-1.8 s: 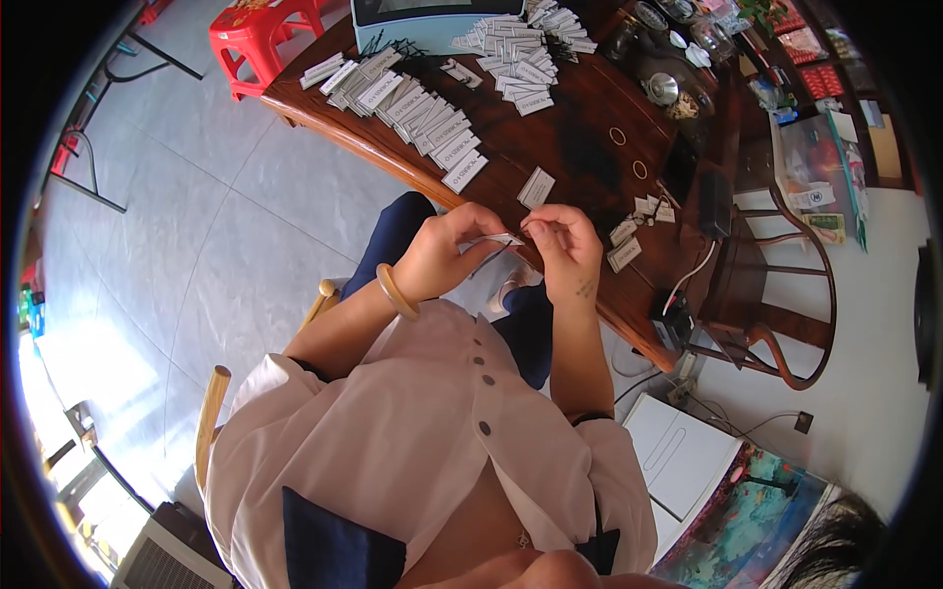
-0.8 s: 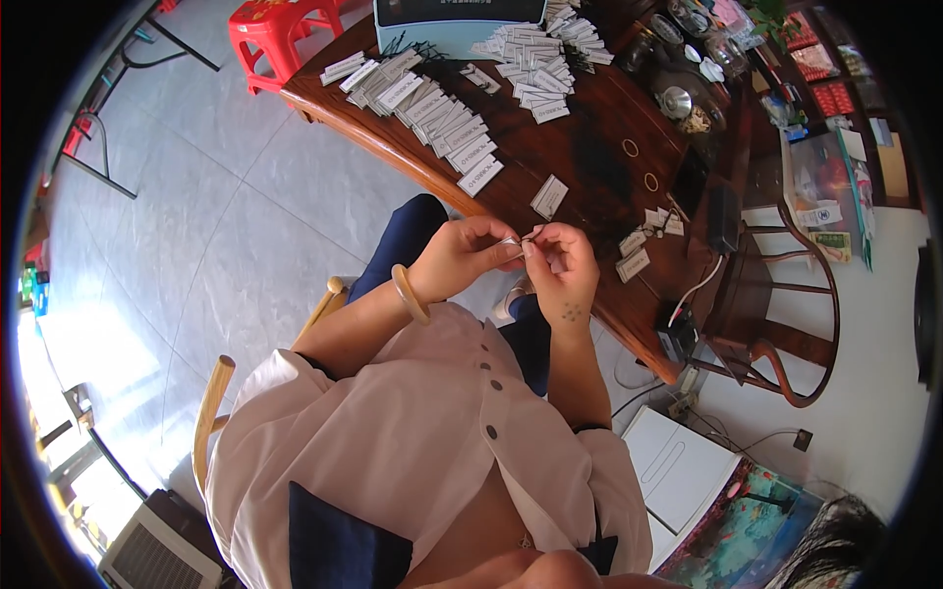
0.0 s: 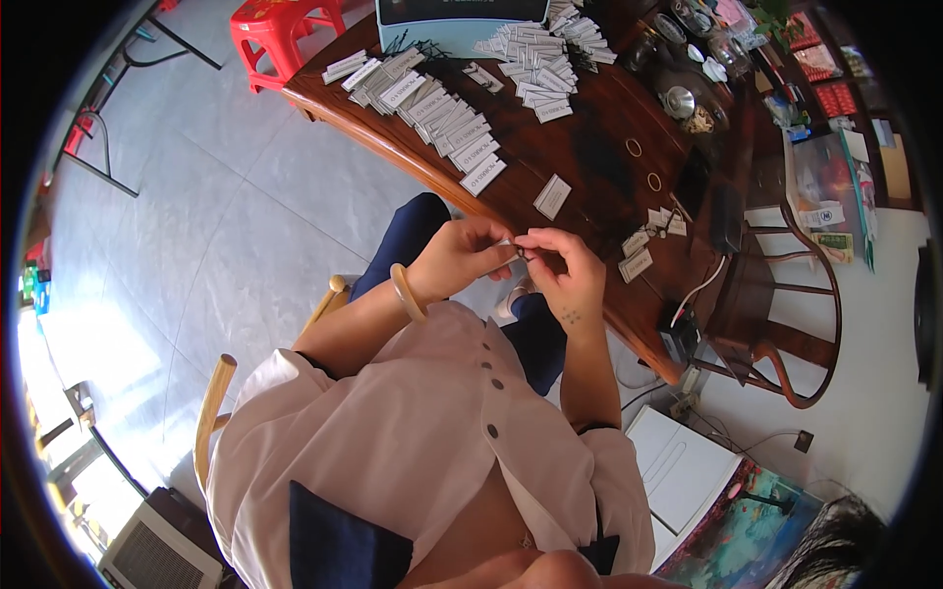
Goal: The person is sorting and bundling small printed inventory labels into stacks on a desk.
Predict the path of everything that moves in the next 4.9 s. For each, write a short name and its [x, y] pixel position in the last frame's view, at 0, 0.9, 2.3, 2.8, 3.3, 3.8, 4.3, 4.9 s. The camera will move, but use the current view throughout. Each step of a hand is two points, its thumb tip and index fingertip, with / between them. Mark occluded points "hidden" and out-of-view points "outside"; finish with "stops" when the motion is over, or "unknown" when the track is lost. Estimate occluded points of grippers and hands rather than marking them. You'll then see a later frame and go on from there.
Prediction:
white printed hang tag with black string: [507, 249] [512, 251] [517, 255] [511, 254] [512, 247] [517, 254] [522, 258] [505, 309]
left hand: [510, 249]/[512, 249] [511, 259]/[517, 248] [505, 257]/[513, 246] [500, 257]/[507, 247] [501, 248]/[506, 237] [503, 260]/[517, 232] [506, 253]/[517, 247] [514, 293]/[521, 298]
right hand: [527, 250]/[533, 232] [544, 238]/[533, 230] [547, 241]/[537, 241] [546, 244]/[539, 247] [530, 252]/[532, 234] [515, 265]/[518, 255] [519, 275]/[524, 265] [525, 300]/[535, 284]

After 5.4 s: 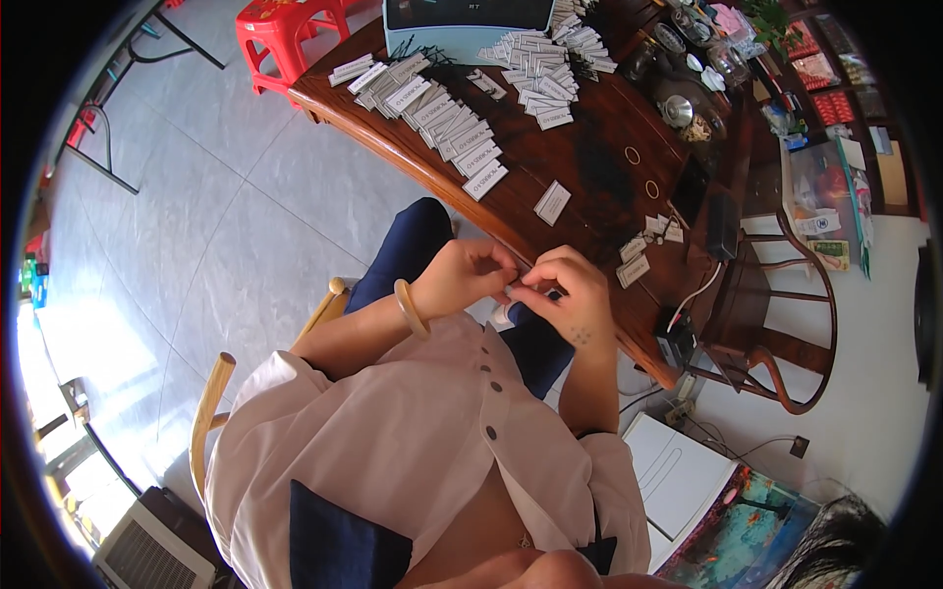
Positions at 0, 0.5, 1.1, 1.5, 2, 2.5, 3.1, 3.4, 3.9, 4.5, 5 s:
white printed hang tag with black string: [508, 292] [518, 272] [530, 272] [532, 278] [511, 285] [515, 285] [515, 255] [507, 226] [494, 180] stops
white hang tag with punched hole: hidden hidden hidden hidden hidden hidden hidden [551, 202] [560, 202] [518, 253] [513, 247]
left hand: [510, 276]/[514, 276] [510, 256]/[522, 254] [516, 266]/[526, 263] [518, 259]/[529, 259] [513, 266]/[519, 275] [508, 280]/[508, 283] [503, 255]/[506, 253] [524, 184]/[523, 167] [510, 232]/[516, 215] [525, 244]/[539, 258] [514, 240]/[525, 246]
right hand: [514, 295]/[527, 280] [524, 269]/[532, 262] [547, 255]/[555, 250] [556, 255]/[561, 244] [518, 275]/[521, 260] [533, 270]/[536, 266] [530, 250]/[528, 232] [548, 221]/[567, 192] [550, 221]/[579, 182] [505, 274]/[536, 237] [621, 272]/[649, 254]

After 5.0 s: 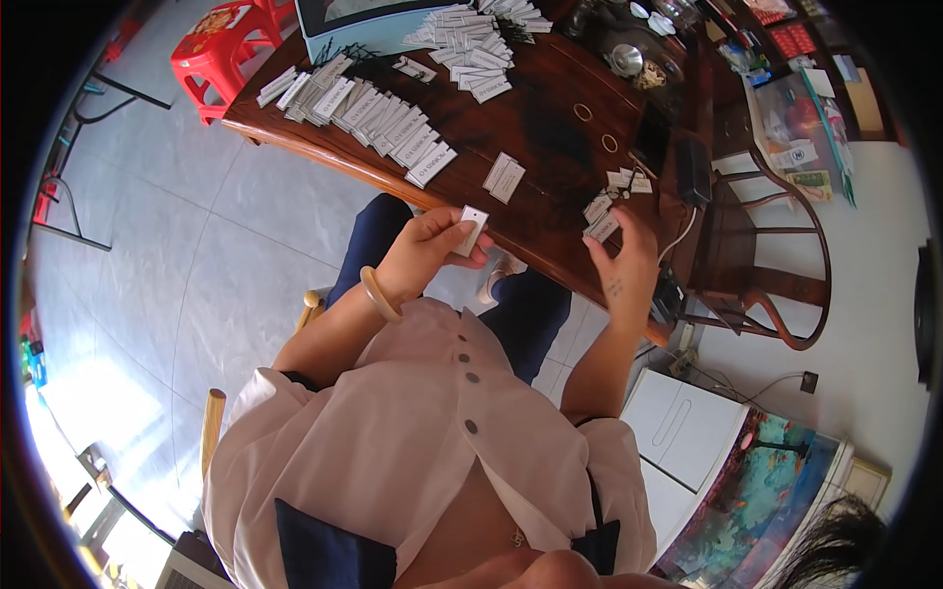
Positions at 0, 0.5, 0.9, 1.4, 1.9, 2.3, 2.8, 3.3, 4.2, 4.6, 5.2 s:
white hang tag with punched hole: [469, 230] [463, 227] [456, 225] [462, 233] [476, 236] [435, 223] [467, 228] [466, 238] [457, 241] [462, 251] [472, 233]
narrow white printed label: [603, 228] [603, 229] [603, 227] [502, 247] [485, 251] [462, 230] [477, 227] [473, 239] [459, 245] [461, 257] [472, 237]
narrow white printed label: hidden [602, 231] [602, 229] [500, 247] [485, 249] [539, 238] stops
left hand: [468, 222]/[481, 226] [464, 219]/[476, 220] [459, 219]/[472, 218] [486, 244]/[482, 224] [476, 244]/[467, 230] [462, 224]/[459, 214] [471, 233]/[465, 224] [480, 251]/[484, 233] [471, 238]/[484, 249] [474, 246]/[486, 261] [466, 248]/[478, 242]
right hand: [589, 235]/[615, 211] [596, 243]/[622, 211] [593, 244]/[619, 211] [502, 266]/[516, 219] [497, 242]/[501, 219] [549, 229]/[559, 218] [476, 240]/[487, 218] [476, 244]/[486, 234] [467, 271]/[464, 215] [467, 279]/[468, 227] [502, 247]/[524, 201]

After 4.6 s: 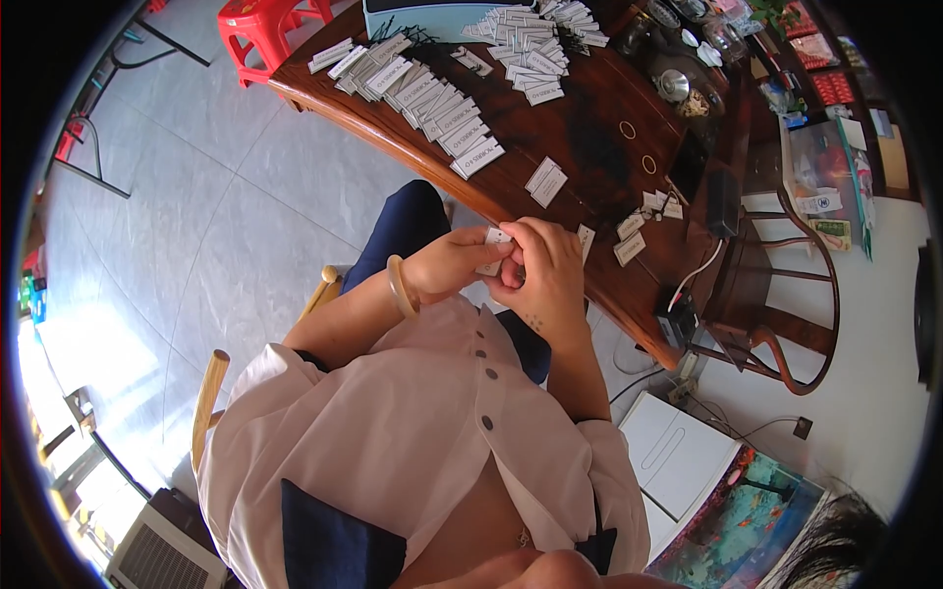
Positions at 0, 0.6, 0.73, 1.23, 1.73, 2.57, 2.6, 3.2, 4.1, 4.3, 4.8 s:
white hang tag with punched hole: [495, 247] [507, 231] [503, 227] [495, 214] [483, 193] [503, 203] [503, 202] [504, 206] [504, 208] [507, 215] [497, 218]
narrow white printed label: [494, 253] [506, 235] [501, 233] [493, 218] [482, 197] [503, 204] [503, 204] [502, 209] hidden hidden [497, 219]
black tag string: hidden hidden hidden hidden hidden hidden hidden [511, 222] [501, 223] [503, 226] [490, 243]
left hand: [508, 243]/[517, 260] [499, 244]/[512, 241] [496, 239]/[507, 238] [489, 227]/[499, 224] [482, 214]/[489, 206] [499, 225]/[503, 219] [499, 225]/[504, 219] [498, 228]/[505, 222] [481, 220]/[492, 204] stops
right hand: [495, 275]/[506, 224] [534, 249]/[563, 207] [629, 202]/[634, 197] [631, 188]/[628, 185] [634, 193]/[635, 188] [517, 240]/[519, 203] [511, 241]/[514, 206] [520, 224]/[526, 223] [507, 221]/[516, 216] [505, 224]/[510, 220] [529, 217]/[528, 207]

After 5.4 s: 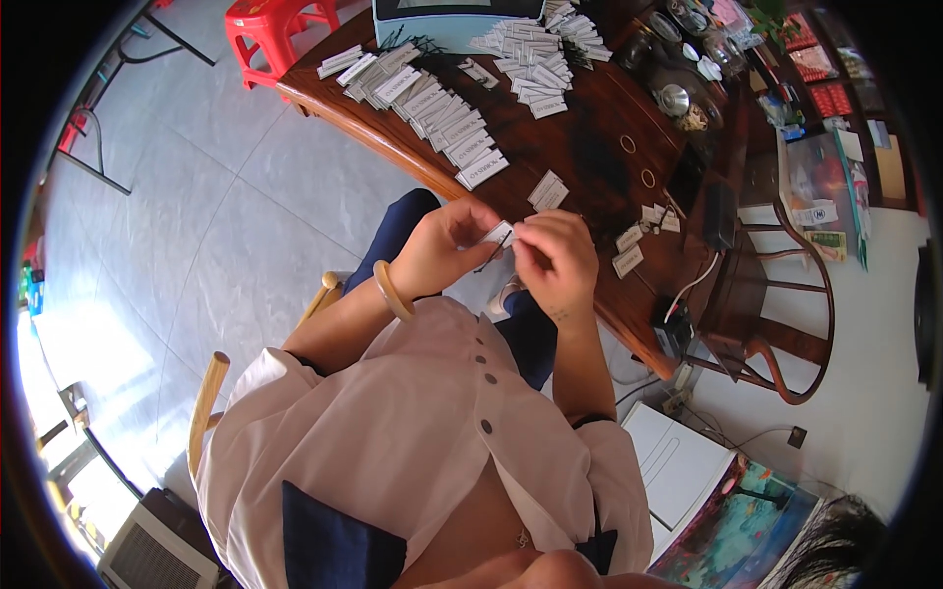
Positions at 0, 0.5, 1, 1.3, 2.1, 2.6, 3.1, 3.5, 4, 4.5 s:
white hang tag with punched hole: [500, 234] [502, 238] [491, 253] [483, 259] [495, 249] [495, 243] [498, 236] [505, 244] stops
narrow white printed label: [500, 236] [502, 240] [491, 256] [483, 262] [495, 253] [499, 252] [503, 252] [507, 251] [502, 252] hidden
black tag string: [502, 243] [528, 226] [527, 234] [521, 241] [527, 231] [522, 234] [510, 237] [537, 229] [538, 230] [530, 239]
right hand: [518, 237]/[523, 222] [520, 231]/[531, 217] [515, 245]/[527, 223] [517, 245]/[526, 222] [531, 239]/[519, 222] [525, 234]/[509, 229] [516, 236]/[516, 226] [534, 228]/[527, 228] [528, 229]/[520, 235] [511, 251]/[516, 246]

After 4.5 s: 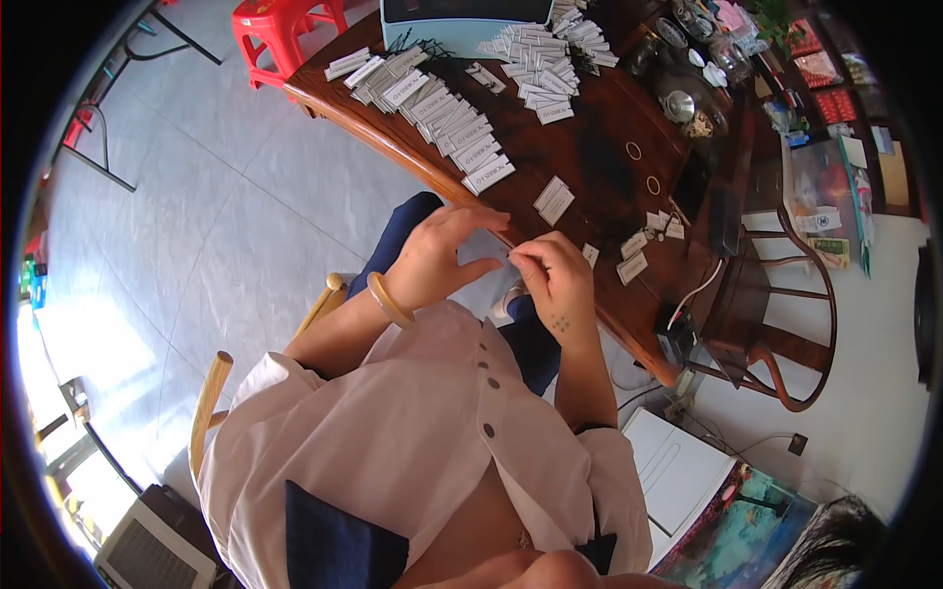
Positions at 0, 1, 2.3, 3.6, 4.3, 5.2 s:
white hang tag with punched hole: [507, 254] [511, 261] [515, 266] [512, 284] stops
black tag string: [534, 245] [514, 266] [527, 260] [533, 255] [534, 264] [520, 267]
left hand: [494, 256]/[501, 225] [496, 247]/[504, 256] [503, 251]/[510, 254] [507, 257]/[526, 252] [516, 269]/[524, 271] [506, 272]/[506, 274]
right hand: [516, 256]/[520, 252] [506, 278]/[518, 267] [520, 270]/[533, 249] [549, 241]/[553, 234] [548, 253]/[553, 245] [527, 264]/[528, 259]

